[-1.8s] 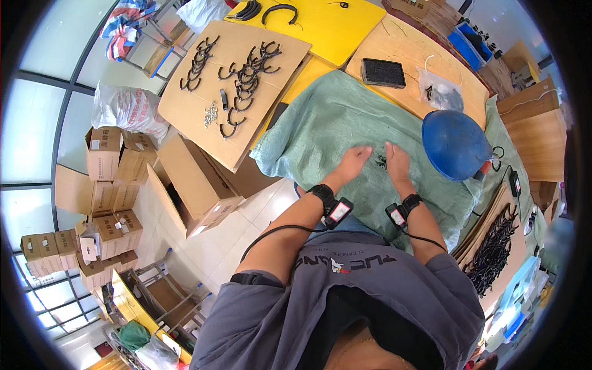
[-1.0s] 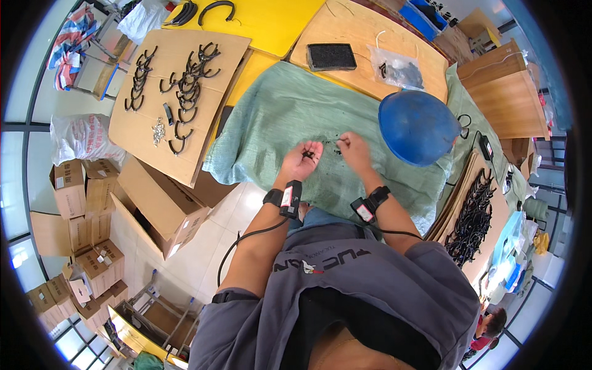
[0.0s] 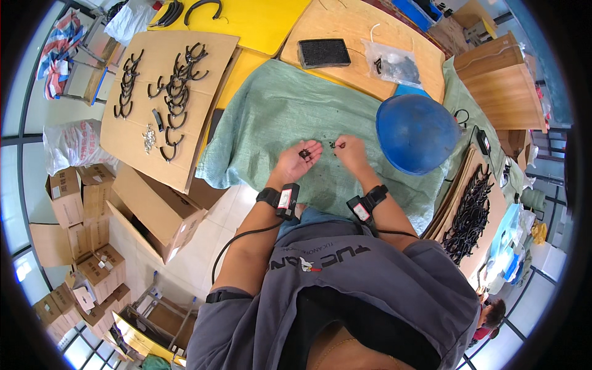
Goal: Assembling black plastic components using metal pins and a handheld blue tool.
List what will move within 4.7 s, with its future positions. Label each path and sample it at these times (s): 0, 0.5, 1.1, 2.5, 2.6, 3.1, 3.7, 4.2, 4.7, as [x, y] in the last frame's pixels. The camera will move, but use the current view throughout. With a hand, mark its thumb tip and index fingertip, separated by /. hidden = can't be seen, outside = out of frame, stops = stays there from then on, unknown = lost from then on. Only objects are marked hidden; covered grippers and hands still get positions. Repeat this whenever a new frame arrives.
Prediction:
handful of small black pins: [304, 154] [306, 157] [312, 155] [325, 120] [334, 94] hidden hidden hidden hidden
left hand: [302, 139]/[313, 140] [303, 141]/[314, 144] [309, 139]/[322, 141] [314, 121]/[322, 117] [292, 120]/[299, 114] [295, 137]/[299, 132] [321, 172]/[322, 168] [320, 175]/[319, 172] [320, 170]/[318, 165]
right hand: [336, 146]/[337, 144] [334, 141]/[337, 137] [340, 149]/[343, 143] [323, 110]/[317, 110] [333, 80]/[328, 79] [344, 50]/[332, 53] [329, 142]/[333, 138] [341, 139]/[343, 139] [342, 147]/[342, 146]

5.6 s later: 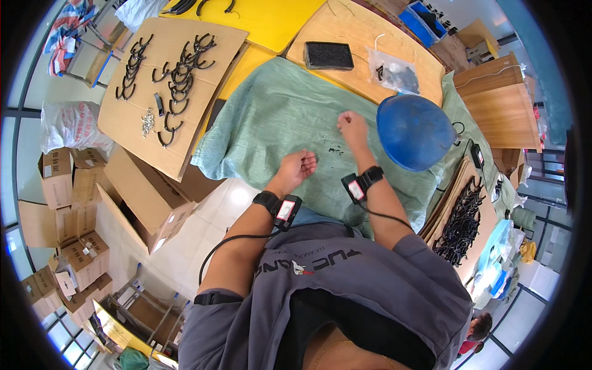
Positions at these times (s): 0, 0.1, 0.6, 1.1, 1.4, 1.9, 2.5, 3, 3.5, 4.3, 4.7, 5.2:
few small black pins: hidden hidden hidden hidden hidden hidden hidden hidden [336, 151] hidden hidden [315, 164]
left hand: [304, 147]/[312, 153] [302, 148]/[309, 154] [302, 152]/[308, 158] [313, 171]/[311, 168] [311, 173]/[309, 171] [308, 157]/[308, 160] [298, 140]/[302, 139] [329, 135]/[326, 119] [294, 140]/[298, 136] [311, 160]/[317, 157] [310, 153]/[315, 151] [315, 146]/[329, 150]
right hand: [337, 117]/[337, 117] [337, 110]/[340, 111] [325, 139]/[326, 138] [333, 140]/[333, 140] [333, 141]/[334, 140] [331, 134]/[330, 135] [324, 126]/[322, 128] [322, 117]/[313, 117] [348, 49]/[335, 54] [331, 146]/[338, 145] [346, 142]/[345, 141] [356, 148]/[354, 145]

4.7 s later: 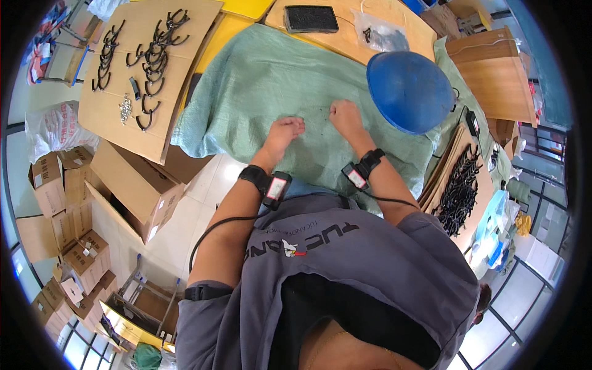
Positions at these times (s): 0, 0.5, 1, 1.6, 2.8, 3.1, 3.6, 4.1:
few small black pins: hidden [304, 133] [287, 139] [286, 140] [290, 141] stops
left hand: [298, 123]/[303, 120] [303, 115]/[318, 119] [285, 123]/[295, 126] [286, 127]/[295, 128] [291, 125]/[304, 128] [290, 126]/[303, 129] [294, 123]/[308, 126] [289, 121]/[305, 123]
right hand: [335, 110]/[334, 108] [347, 115]/[344, 113] [325, 133]/[326, 130] [337, 116]/[339, 115] [342, 115]/[344, 114] [332, 116]/[333, 115] stops

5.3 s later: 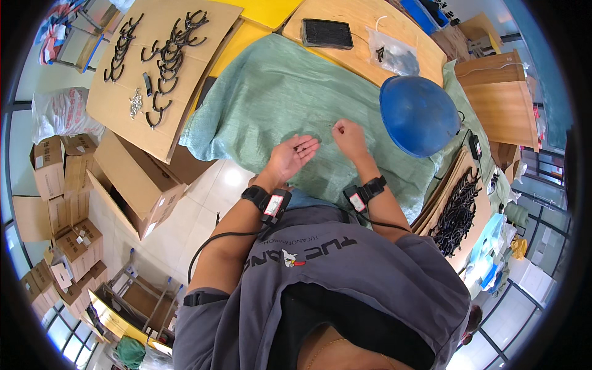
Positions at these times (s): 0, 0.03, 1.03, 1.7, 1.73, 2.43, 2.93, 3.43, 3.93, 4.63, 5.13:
green woven sack: [310, 117] [310, 117] [310, 117] [310, 117] [310, 117] [310, 117] [310, 117] [310, 117] [311, 124] [305, 132] [317, 139]
few small black pins: [297, 149] [298, 149] [285, 147] [285, 145] [285, 144] hidden hidden hidden hidden hidden hidden
left hand: [296, 132]/[311, 136] [297, 132]/[312, 135] [284, 131]/[294, 135] [283, 130]/[296, 132] [283, 130]/[297, 131] [326, 122]/[321, 105] [280, 129]/[278, 121] [285, 127]/[282, 119] [226, 106]/[219, 94] [259, 140]/[265, 129] [268, 144]/[274, 131]
right hand: [333, 128]/[335, 126] [334, 129]/[334, 126] [340, 130]/[341, 129] [318, 138]/[319, 137] [318, 138]/[318, 138] [315, 101]/[306, 97] [347, 29]/[335, 36] [340, 90]/[339, 89] unknown

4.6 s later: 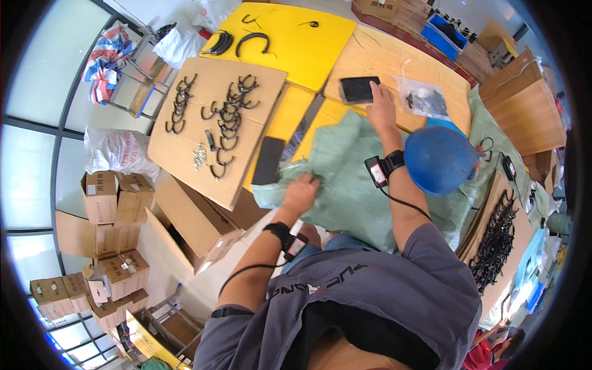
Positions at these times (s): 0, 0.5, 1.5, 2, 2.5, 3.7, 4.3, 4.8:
black rectangular parts tray: [359, 90] [360, 88] [310, 64] [307, 55] stops
black smartphone: [268, 161] [268, 161] [246, 117] [169, 161] [173, 159] [172, 149] stops
clear plastic bag of black parts: [424, 99] [424, 99] [424, 99] [424, 99] [424, 99] [327, 40] [280, 38] [279, 44]
green woven sack: [352, 180] [363, 186] [352, 183] stops
left hand: [311, 190]/[317, 180] [319, 193]/[324, 182] [267, 136]/[247, 110] [173, 151]/[165, 163] [173, 145]/[163, 162] [193, 158]/[180, 154] [225, 167]/[217, 155] [288, 168]/[272, 145]
right hand: [371, 101]/[370, 81] [361, 100]/[351, 78] [319, 78]/[303, 59] [313, 71]/[305, 57] [382, 151]/[383, 138] [340, 58]/[342, 55] [277, 53]/[284, 52] [365, 173]/[365, 169]

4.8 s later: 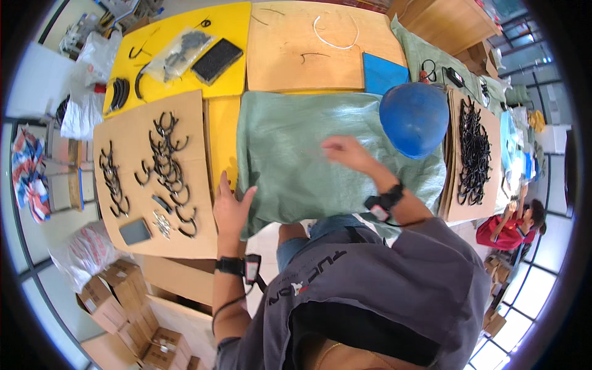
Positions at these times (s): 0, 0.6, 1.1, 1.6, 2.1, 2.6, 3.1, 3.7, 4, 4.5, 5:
green woven sack: [328, 159] [334, 161] [324, 151] [328, 152] [332, 151] [346, 184] [312, 224] [311, 241] [324, 225] [336, 185] [325, 160]
left hand: [252, 187]/[223, 173] [234, 183]/[227, 176] [177, 122]/[168, 117] [173, 117]/[167, 116] [182, 118]/[177, 114] [148, 171]/[141, 160] [156, 300]/[151, 293] [197, 305]/[197, 292] [194, 293]/[196, 280] [171, 229]/[182, 223] [167, 141]/[170, 147]
right hand: [329, 151]/[326, 146] [428, 125]/[430, 123] [449, 86]/[446, 82] [440, 91]/[446, 80] [446, 98]/[443, 94] [446, 123]/[441, 125] [453, 184]/[448, 176] [410, 183]/[399, 182] [419, 139]/[411, 140] [428, 90]/[420, 91] [430, 85]/[422, 84]

